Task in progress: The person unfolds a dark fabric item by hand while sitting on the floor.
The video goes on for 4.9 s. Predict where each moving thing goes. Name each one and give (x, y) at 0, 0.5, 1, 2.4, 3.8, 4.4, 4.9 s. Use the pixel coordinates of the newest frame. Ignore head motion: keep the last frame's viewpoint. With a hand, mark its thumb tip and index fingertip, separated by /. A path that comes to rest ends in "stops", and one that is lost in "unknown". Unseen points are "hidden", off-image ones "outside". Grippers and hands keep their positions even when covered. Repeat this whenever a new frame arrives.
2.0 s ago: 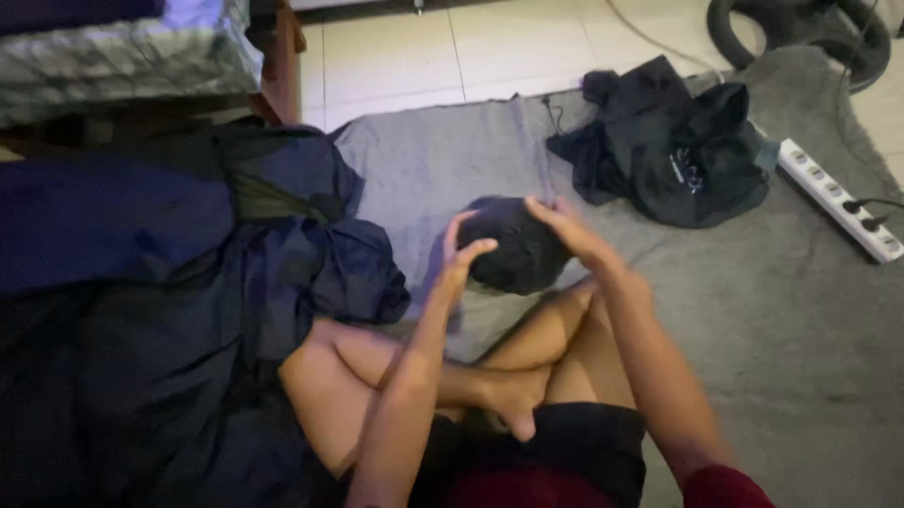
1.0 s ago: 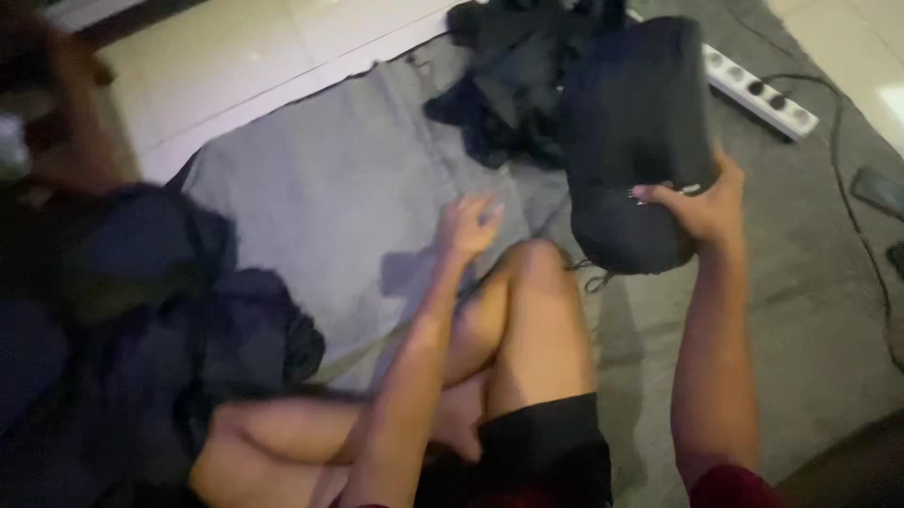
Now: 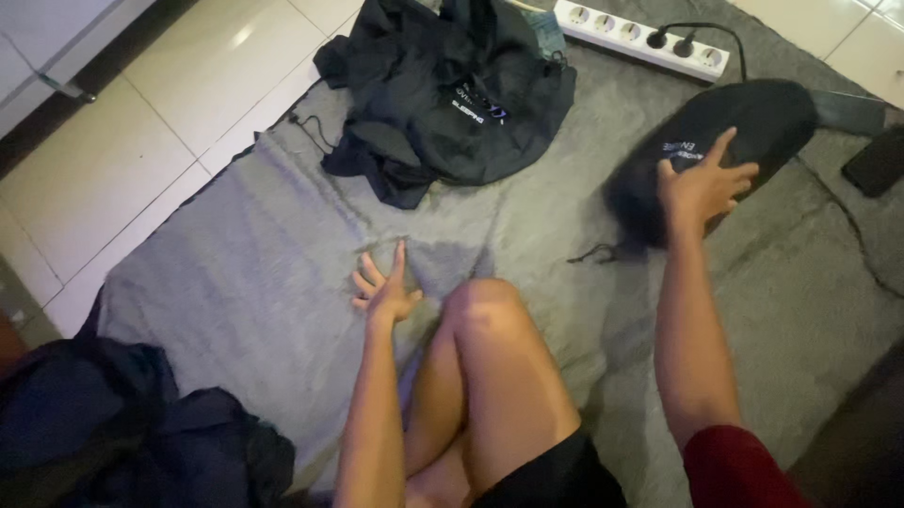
filled black drawstring stuff sack: (710, 155) (663, 180) stops
navy sleeping bag with olive lining: (92, 402) (92, 402) (92, 402) outside (152, 389) (225, 304) (88, 253)
left hand: (425, 299)/(402, 245) (415, 323)/(392, 278) (351, 367)/(307, 325) (251, 501)/(242, 454) (163, 451)/(129, 449) (273, 421)/(257, 406) outside
right hand: (663, 169)/(741, 127) (494, 178)/(505, 138) (337, 235)/(342, 227) outside (295, 384)/(252, 297) (290, 246)/(244, 148) (140, 62)/outside

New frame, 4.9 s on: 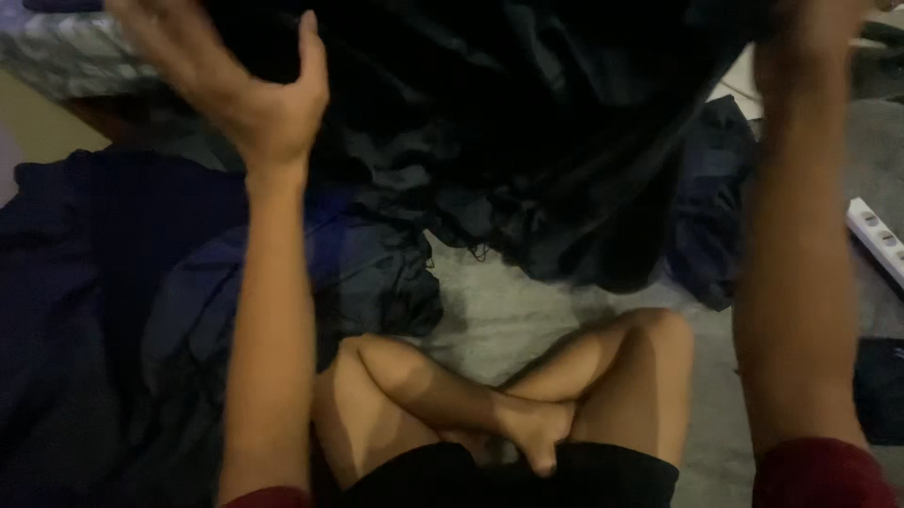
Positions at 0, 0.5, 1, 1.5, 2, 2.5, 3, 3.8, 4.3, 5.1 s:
navy sleeping bag with olive lining: (523, 120) (486, 218) (480, 221) (497, 216) (503, 212) (511, 212) (511, 208) (509, 210) (511, 214) (505, 219)
left hand: outside (494, 322)/(471, 323) (503, 326)/(496, 323) (476, 293)/(466, 266) (456, 250)/(467, 257) (493, 301)/(494, 264) (470, 264)/(466, 281) (464, 277)/(461, 287) (487, 294)/(486, 287) (496, 307)/(478, 311)
right hand: (701, 61)/(742, 2) (504, 318)/(503, 285) (535, 261)/(538, 246) (560, 262)/(555, 249) (475, 321)/(478, 263) (517, 272)/(520, 258) (534, 259)/(538, 249) (539, 271)/(539, 271) (509, 305)/(494, 270) (494, 317)/(521, 312)

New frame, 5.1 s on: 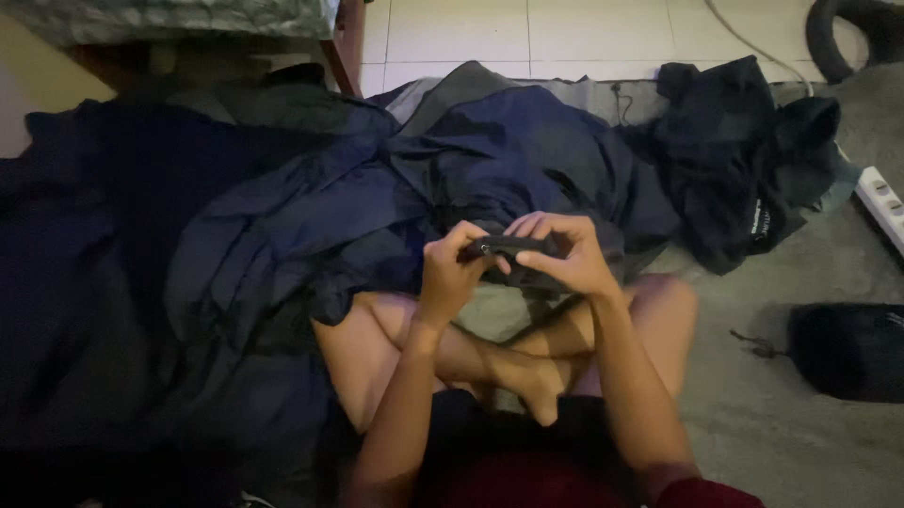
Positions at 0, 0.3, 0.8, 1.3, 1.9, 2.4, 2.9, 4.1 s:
navy sleeping bag with olive lining: (523, 169) (524, 176) (529, 185) (524, 189) (534, 173) (536, 167) (540, 173) (544, 179)
left hand: (509, 258)/(492, 261) (511, 267)/(497, 279) (446, 234)/(437, 244) (303, 181)/(316, 197) (493, 245)/(482, 238) (485, 240)/(488, 238) (486, 239)/(487, 233) (426, 241)/(420, 226)
right hand: (507, 267)/(533, 263) (520, 279)/(517, 247) (528, 251)/(531, 227) (565, 105)/(551, 82) (533, 223)/(533, 217) (488, 245)/(490, 230) (506, 233)/(497, 232) (516, 225)/(526, 212)

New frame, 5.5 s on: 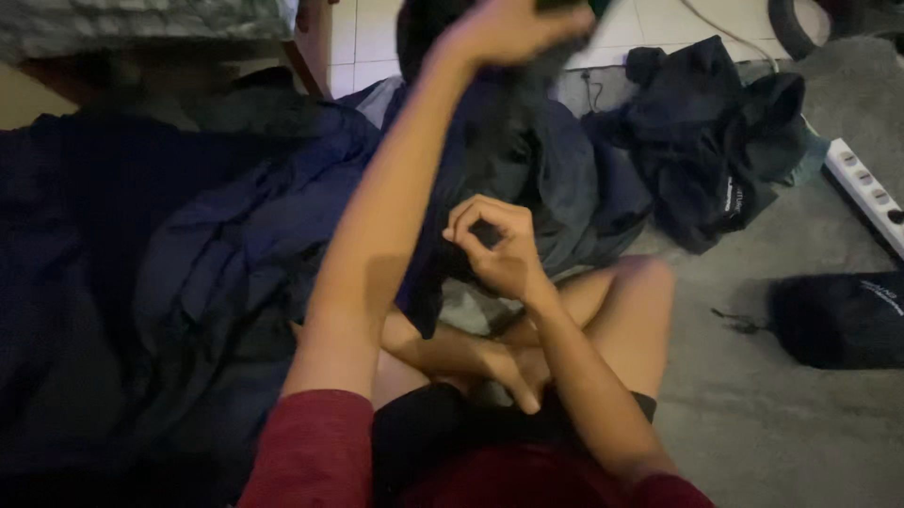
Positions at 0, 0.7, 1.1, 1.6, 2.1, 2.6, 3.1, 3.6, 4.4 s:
navy sleeping bag with olive lining: (516, 155) (518, 170) (512, 171) (503, 173) (492, 186) (504, 178) (498, 177) stops
left hand: (609, 25)/outside (463, 247)/(468, 244) (477, 243)/(474, 212) (488, 247)/(486, 246) (487, 242)/(481, 240) (488, 230)/(485, 231) (439, 212)/(436, 217) (449, 215)/(456, 214) (470, 225)/(470, 209)
right hand: (441, 233)/(456, 251) (473, 241)/(479, 238) (497, 213)/(497, 208) (473, 223)/(475, 221) (483, 171)/(490, 174) (492, 229)/(498, 227) (513, 216)/(517, 216) (526, 217)/(527, 219) (517, 214)/(518, 215)

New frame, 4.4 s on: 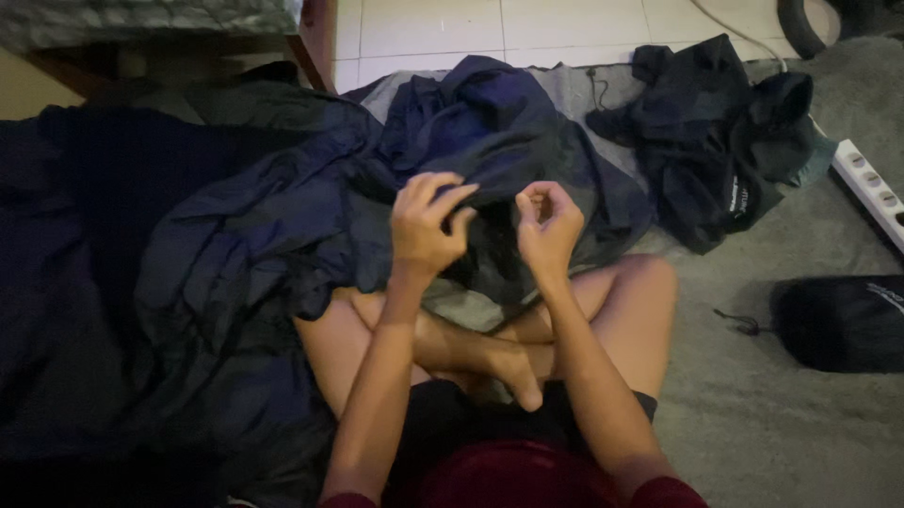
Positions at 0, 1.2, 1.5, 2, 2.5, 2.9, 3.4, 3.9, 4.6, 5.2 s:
navy sleeping bag with olive lining: (501, 169) (502, 174) (505, 173) (505, 174) (504, 174) (500, 179) (508, 177) (512, 195) (528, 120) (541, 182)
left hand: (475, 215)/(476, 198) (472, 250)/(472, 249) (485, 237)/(489, 234) (487, 254)/(488, 224) (479, 256)/(479, 250) (497, 249)/(494, 255) (496, 201)/(469, 189) (513, 283)/(521, 250) (390, 119)/(390, 72) (457, 249)/(445, 176)
right hand: (522, 205)/(524, 206) (507, 223)/(508, 224) (489, 231)/(495, 231) (492, 230)/(494, 230) (512, 206)/(514, 207) (512, 205)/(513, 207) (467, 262)/(472, 255) (451, 176)/(525, 116) outside (455, 254)/(465, 225)

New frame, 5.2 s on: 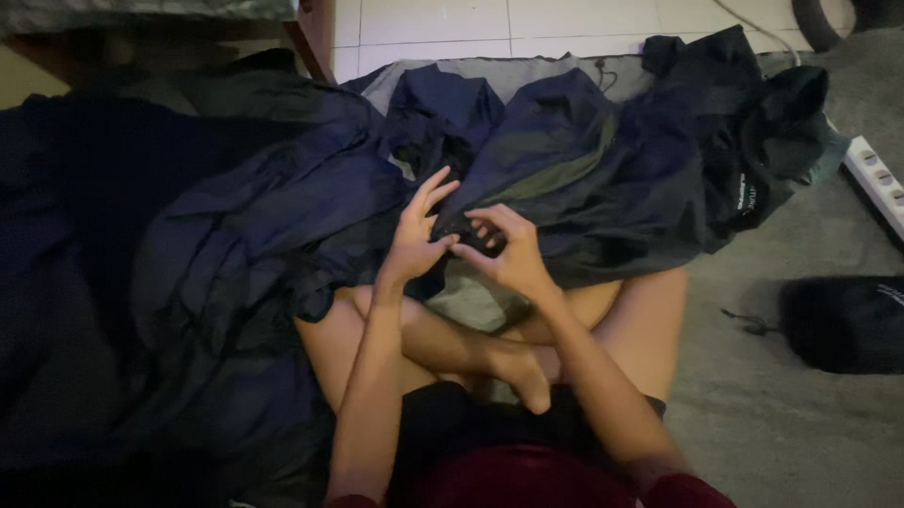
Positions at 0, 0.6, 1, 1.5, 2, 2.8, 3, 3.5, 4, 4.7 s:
left hand: (462, 245)/(450, 169) (462, 268)/(457, 175) (465, 241)/(461, 243) (475, 247)/(469, 219) (471, 235)/(471, 237) (463, 249)/(459, 251) (460, 247)/(459, 252) (506, 249)/(499, 239) (501, 249)/(503, 239) (509, 258)/(509, 251)
right hand: (460, 250)/(470, 221) (468, 247)/(457, 240) (471, 233)/(477, 229) (477, 225)/(480, 220) (521, 216)/(523, 215) (523, 219)/(526, 225) (518, 228)/(520, 232) (505, 227)/(507, 233) (518, 221)/(525, 223) (531, 216)/(539, 222)

